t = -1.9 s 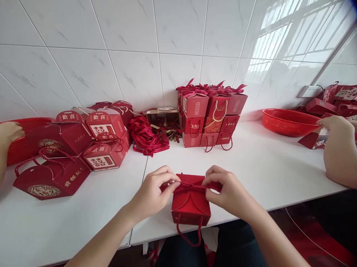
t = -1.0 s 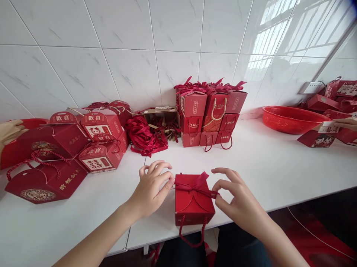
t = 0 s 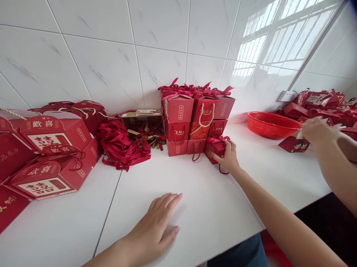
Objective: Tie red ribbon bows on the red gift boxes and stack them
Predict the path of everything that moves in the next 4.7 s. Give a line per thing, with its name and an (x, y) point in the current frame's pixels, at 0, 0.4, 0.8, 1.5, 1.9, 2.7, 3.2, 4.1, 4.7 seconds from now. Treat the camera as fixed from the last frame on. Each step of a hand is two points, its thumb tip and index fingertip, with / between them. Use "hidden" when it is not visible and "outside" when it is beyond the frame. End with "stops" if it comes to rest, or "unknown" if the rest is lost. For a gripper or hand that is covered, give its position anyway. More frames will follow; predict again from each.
pinkish red gift box with cream characters: (49, 178) (49, 178) (49, 178) (49, 178) (48, 183) (168, 207) (171, 188) (169, 179) (169, 179)
red satin ribbon: hidden hidden hidden hidden hidden hidden hidden (124, 162) (151, 173)
left hand: (172, 226)/(182, 197) (169, 224)/(177, 193) (168, 224)/(177, 194) (121, 186)/(109, 167) (68, 184)/(25, 180) (158, 235)/(142, 177) (145, 182)/(146, 169) (119, 159)/(122, 160) (130, 180)/(137, 173)
right hand: (213, 154)/(223, 141) (217, 152)/(232, 139) (192, 159)/(199, 145) (191, 163)/(199, 148) (195, 165)/(197, 151) (185, 173)/(185, 183) (201, 203)/(196, 212) (185, 138)/(185, 150) (154, 179)/(139, 167)

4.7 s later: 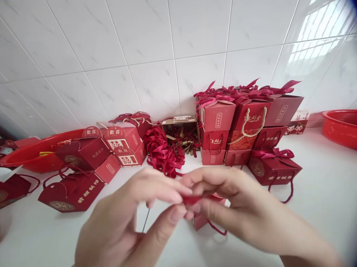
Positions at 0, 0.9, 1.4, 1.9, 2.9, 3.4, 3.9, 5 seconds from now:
pinkish red gift box with cream characters: (208, 212) (200, 201) (199, 204) (198, 207) (201, 195) (203, 199) (207, 205) (209, 216)
red satin ribbon: (191, 200) (228, 209) (243, 213) (238, 211) (209, 188) (219, 193) (221, 195) (215, 206)
left hand: (171, 203)/(178, 201) (198, 215)/(200, 178) (200, 191)/(202, 187) (201, 186)/(204, 189) (193, 176)/(194, 177) (193, 173)/(196, 173) (192, 177)/(194, 184) (197, 201)/(187, 208)

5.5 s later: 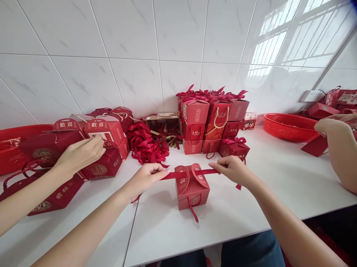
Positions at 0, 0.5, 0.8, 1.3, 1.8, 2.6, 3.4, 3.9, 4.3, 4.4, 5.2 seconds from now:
red satin ribbon: (190, 174) (180, 178) (183, 174) (188, 170) (190, 172) (193, 174) (198, 142) (192, 152) (191, 178) (191, 179) (193, 181)
right hand: (209, 164)/(225, 174) (210, 182)/(217, 200) (212, 172)/(210, 174) (230, 146)/(227, 146) (216, 120)/(209, 125) (230, 105)/(221, 113) (204, 138)/(196, 145) (208, 149)/(194, 148) (245, 173)/(242, 170) (243, 173)/(240, 167) (210, 176)/(221, 175)

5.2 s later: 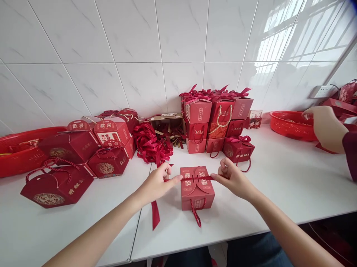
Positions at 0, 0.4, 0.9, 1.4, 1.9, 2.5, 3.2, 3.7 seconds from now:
pinkish red gift box with cream characters: (197, 188) (200, 191) (198, 184) (200, 191) (199, 196) (192, 194) (198, 189) (217, 181)
red satin ribbon: (196, 178) (197, 178) (197, 170) (201, 172) (198, 177) (195, 178) (198, 176) (218, 167)
left hand: (181, 176)/(169, 179) (180, 187)/(179, 192) (191, 168)/(190, 188) (190, 185)/(202, 174) (195, 181)/(201, 182) (185, 174)/(183, 182) (178, 178)/(181, 174) (206, 189)/(201, 169)
right hand: (212, 174)/(224, 173) (221, 168)/(219, 176) (216, 164)/(212, 171) (205, 182)/(204, 187) (204, 184)/(207, 186) (211, 179)/(214, 183) (218, 186)/(222, 192) (229, 203)/(225, 202)

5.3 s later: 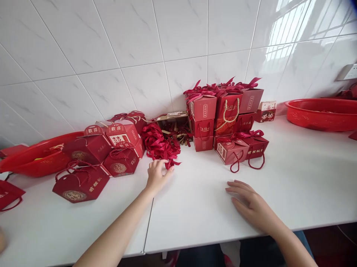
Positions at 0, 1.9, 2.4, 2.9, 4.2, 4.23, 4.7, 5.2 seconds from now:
dark red gift box with gold emblem: (81, 184) (115, 192) (197, 203) (196, 204) (200, 210) (200, 210) (197, 209) (196, 211)
red satin ribbon: (170, 162) hidden hidden hidden (224, 224) (224, 224) (211, 205) hidden
left hand: (170, 166)/(168, 164) (117, 195)/(104, 186) (191, 225)/(176, 179) (199, 220)/(200, 217) (199, 192)/(203, 195) (198, 191)/(202, 195) (188, 188)/(189, 187) (175, 194)/(174, 193)

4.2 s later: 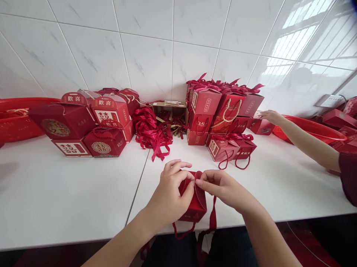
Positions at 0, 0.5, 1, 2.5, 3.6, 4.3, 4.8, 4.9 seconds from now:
dark red gift box with gold emblem: (190, 200) (189, 198) (187, 200) (189, 211) (193, 198) (189, 200) stops
red satin ribbon: (213, 215) (209, 196) hidden (203, 221) (201, 186) (179, 190) (177, 185) (182, 186)
left hand: (191, 182)/(194, 186) (183, 177)/(183, 177) (167, 182)/(165, 181) (169, 181)/(171, 182) (182, 185)/(174, 190) (159, 209)/(161, 216) (139, 180)/(144, 173) (131, 178)/(137, 170)
right hand: (195, 179)/(204, 188) (223, 168)/(218, 171) unknown

